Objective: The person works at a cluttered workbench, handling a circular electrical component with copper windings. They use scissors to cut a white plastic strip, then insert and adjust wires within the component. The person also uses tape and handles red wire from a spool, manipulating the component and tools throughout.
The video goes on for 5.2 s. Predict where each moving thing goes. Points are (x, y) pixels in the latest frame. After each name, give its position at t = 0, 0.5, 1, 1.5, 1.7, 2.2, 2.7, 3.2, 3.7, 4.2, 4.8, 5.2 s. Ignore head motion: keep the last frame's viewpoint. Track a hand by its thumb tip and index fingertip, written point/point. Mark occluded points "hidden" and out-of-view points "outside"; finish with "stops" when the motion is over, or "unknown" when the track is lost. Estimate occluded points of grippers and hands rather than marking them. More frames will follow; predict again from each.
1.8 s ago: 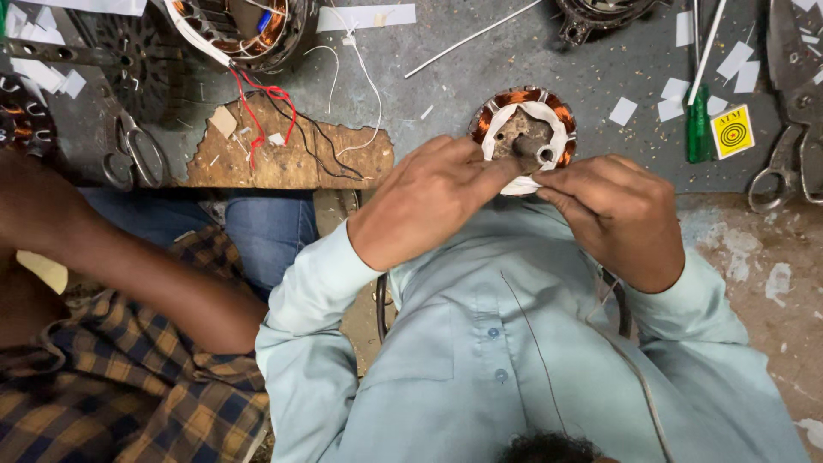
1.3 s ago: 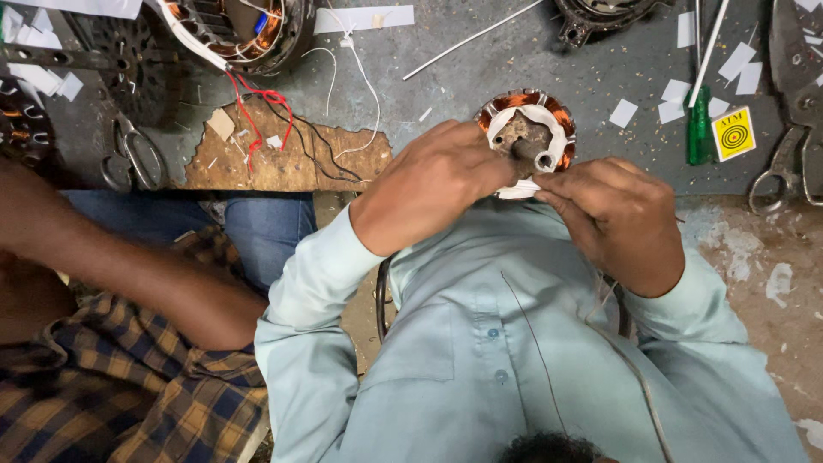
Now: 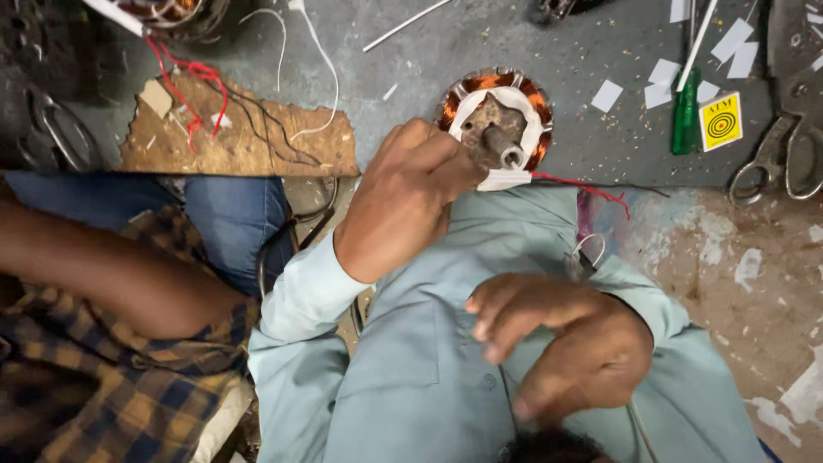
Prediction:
copper-wound stator with shaft: (495, 126) (488, 124) (488, 122) (485, 118) (484, 115) (481, 118) (473, 119) (478, 113) (471, 117) (480, 115) (475, 126) (477, 119)
left hand: (444, 197)/(477, 176) (439, 191)/(458, 187) (432, 190)/(455, 184) (433, 187)/(450, 176) (433, 189)/(449, 179) (434, 194)/(450, 185) (466, 214)/(469, 199) (454, 215)/(447, 210) (452, 202)/(459, 189) (476, 181)/(461, 175) (452, 216)/(462, 203) (456, 212)/(467, 203)
right hand: (555, 418)/(534, 409) (583, 225)/(576, 225) (563, 134)/(557, 132) (484, 196)/(481, 182) (486, 195)/(480, 178) (479, 192)/(474, 174) (477, 187)/(474, 175) (478, 185)/(475, 169) (476, 186)/(475, 174) (468, 222)/(470, 218) (471, 240)/(473, 226) (480, 189)/(479, 174)

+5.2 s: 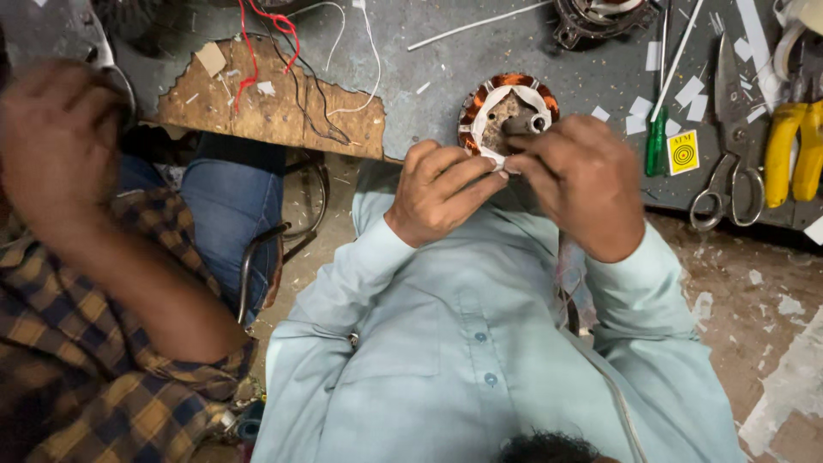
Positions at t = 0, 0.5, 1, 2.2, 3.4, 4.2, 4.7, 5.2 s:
large metal scissors: (733, 147) (733, 147) (733, 147) (756, 195) (529, 250) (719, 224) (753, 202) (759, 185)
left hand: (485, 188)/(500, 177) (488, 185)/(499, 165) (483, 194)/(497, 179) (485, 183)/(507, 205) (492, 198)/(493, 185) (498, 186)/(497, 159) (481, 183)/(479, 143) (485, 176)/(507, 145)
right hand: (515, 163)/(519, 148) (500, 195)/(504, 191) (518, 195)/(523, 188) (706, 247)/(727, 234) (527, 296)/(530, 288) (657, 256)/(673, 257) (730, 248)/(740, 229) (491, 256)/(493, 248)

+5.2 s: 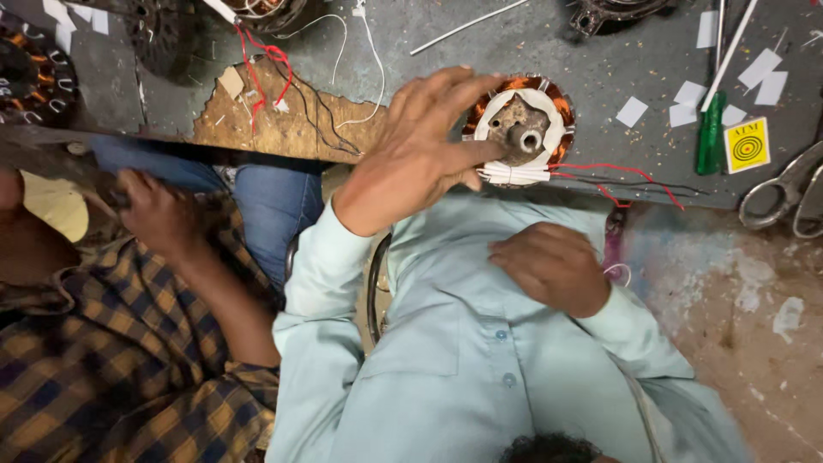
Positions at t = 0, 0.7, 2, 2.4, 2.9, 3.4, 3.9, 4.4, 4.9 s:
copper-wound stator with shaft: (518, 126) (515, 149) (545, 133) (462, 62) outside outside outside stops
ring stator in metal housing: (624, 9) (624, 9) (624, 9) (624, 9) outside (798, 172) (750, 180) (577, 85) (536, 106)
thin masking tape roll: hidden hidden hidden (546, 105) (546, 105) (546, 105) (540, 124) outside outside
left hand: (480, 184)/(499, 150) (456, 143)/(464, 71) (503, 133)/(532, 114) (377, 55)/(393, 11) outside outside (545, 106)/(567, 82) outside (518, 241)/(517, 218)
right hand: (503, 262)/(504, 254) (531, 215)/(554, 179) (581, 196)/(609, 161) outside (718, 33)/outside (757, 243)/(818, 195) (722, 261)/(779, 218) (597, 169)/(608, 117) (572, 176)/(589, 123)

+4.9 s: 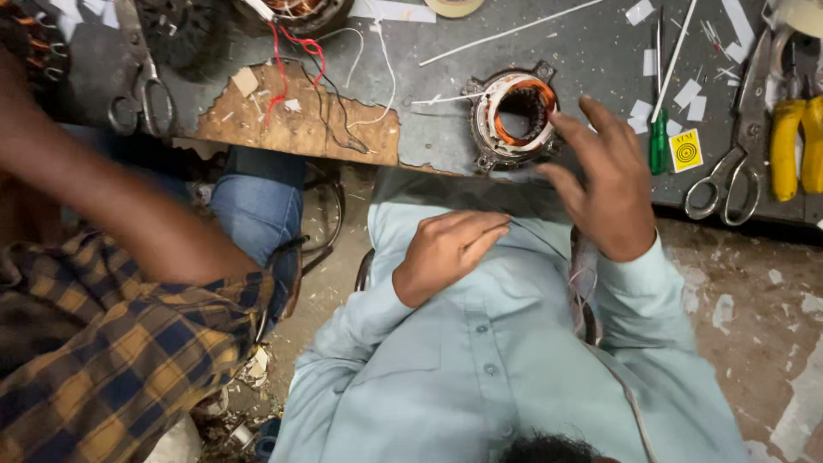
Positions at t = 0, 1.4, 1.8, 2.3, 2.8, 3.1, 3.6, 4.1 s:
left hand: (503, 222)/(503, 201) (445, 207)/(462, 183) (453, 238)/(453, 232) (407, 127)/(397, 90) (375, 131)/(370, 114) (406, 122)/(394, 90) (287, 131)/(272, 122) (391, 231)/(371, 229)
right hand: (546, 173)/(560, 123) (494, 249)/(481, 242) (492, 264)/(479, 256) (521, 277)/(507, 264) (565, 263)/(567, 248) (621, 295)/(628, 278) outside outside

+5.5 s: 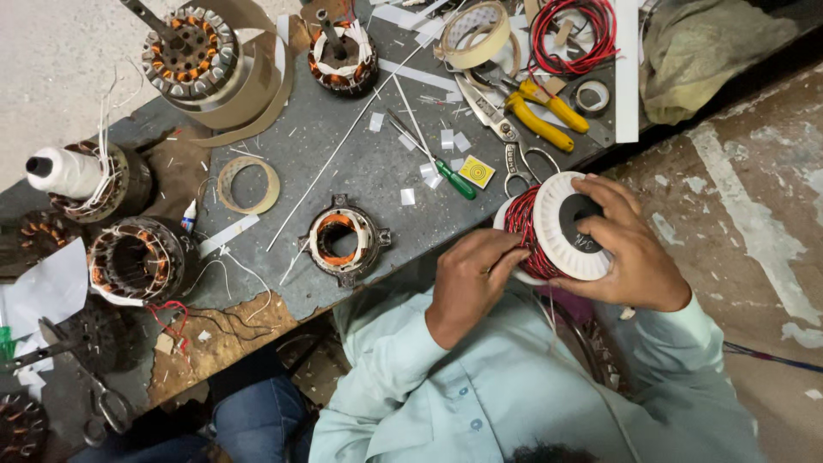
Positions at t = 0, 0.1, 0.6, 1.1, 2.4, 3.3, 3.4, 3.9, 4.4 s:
large metal scissors: (507, 132) (507, 132) (507, 132) (507, 132) (507, 132) (507, 132) (507, 132) (507, 132) (539, 214)
white spool of red wire: (556, 229) (554, 228) (629, 292) (653, 28) (629, 17) stops
length of twisted red-black wire: hidden hidden hidden (493, 254) (391, 302) (576, 193) (583, 166) (445, 124) (364, 139)
left hand: (527, 251)/(517, 232) (523, 261)/(517, 244) (438, 253)/(450, 259) (460, 348)/(470, 319) (222, 343)/(205, 353) (526, 213)/(536, 202) (520, 210)/(530, 196) (482, 165)/(480, 150) (435, 150)/(435, 141)
right hand: (555, 279)/(578, 231) (558, 283)/(579, 233) (603, 263)/(604, 200) (621, 72)/(665, 30) (522, 258)/(508, 262) (707, 97)/(665, 120) (715, 54)/(671, 83) (584, 134)/(574, 133) (532, 242)/(535, 225)

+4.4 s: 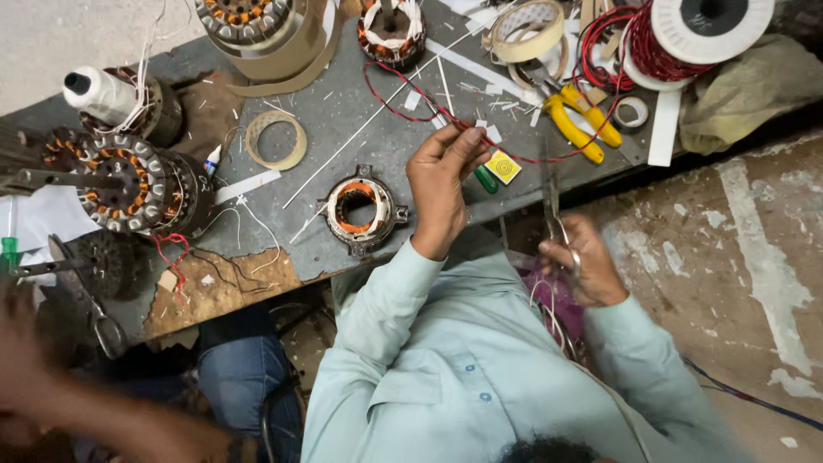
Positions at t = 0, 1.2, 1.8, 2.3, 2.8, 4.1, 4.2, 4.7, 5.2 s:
large metal scissors: (556, 225) (596, 216) (612, 175) (617, 150) (657, 171) (585, 176) (552, 179) (447, 233) (427, 239)
length of twisted red-black wire: (405, 113) (499, 72) (498, 112) (503, 134) (443, 113) stops
short red wire piece: hidden hidden hidden hidden hidden (570, 184) (534, 201) (420, 233) (405, 238)
left hand: (473, 136)/(473, 127) (495, 185)/(497, 170) (440, 175)/(448, 149) (423, 171)/(433, 149) (387, 131)/(396, 122) (362, 127)/(368, 99) (425, 184)/(427, 165) (414, 245)/(414, 232) (393, 256)/(394, 240)
right hand: (547, 248)/(552, 232) (584, 261)/(558, 256) (676, 220)/(577, 239) (662, 190)/(592, 216) (602, 205)/(597, 214) (560, 212)/(561, 203) (533, 229)/(532, 221) (475, 283)/(475, 252) (466, 269)/(487, 237)

